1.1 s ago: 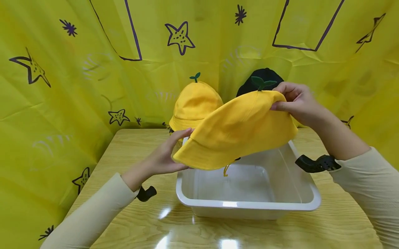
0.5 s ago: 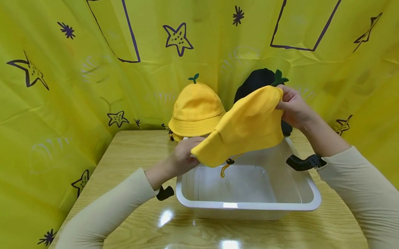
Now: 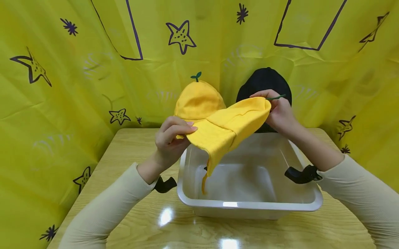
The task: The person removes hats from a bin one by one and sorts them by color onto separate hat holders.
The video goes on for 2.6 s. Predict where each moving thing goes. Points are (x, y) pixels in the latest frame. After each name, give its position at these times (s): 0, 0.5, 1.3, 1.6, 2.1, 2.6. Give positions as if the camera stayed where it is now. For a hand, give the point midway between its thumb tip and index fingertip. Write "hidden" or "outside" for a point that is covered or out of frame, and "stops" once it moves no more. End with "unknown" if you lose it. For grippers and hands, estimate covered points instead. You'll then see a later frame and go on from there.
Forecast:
yellow bucket hat with green sprout: (229, 127) (212, 111) (198, 87) (198, 92) (201, 100) hidden
left hand: (198, 131) (179, 99) (160, 88) (155, 98) (157, 116) unknown
right hand: (255, 104) (247, 118) (230, 121) (243, 117) (253, 107) unknown

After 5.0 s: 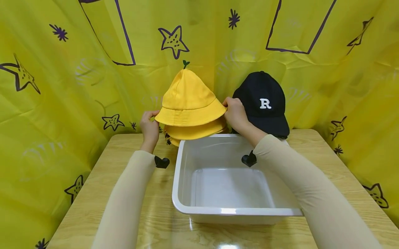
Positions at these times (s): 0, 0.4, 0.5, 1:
yellow bucket hat with green sprout: (189, 100) (191, 109) (192, 111) hidden
left hand: (162, 113) (166, 122) (167, 124) unknown
right hand: (228, 108) (229, 116) (228, 119) unknown

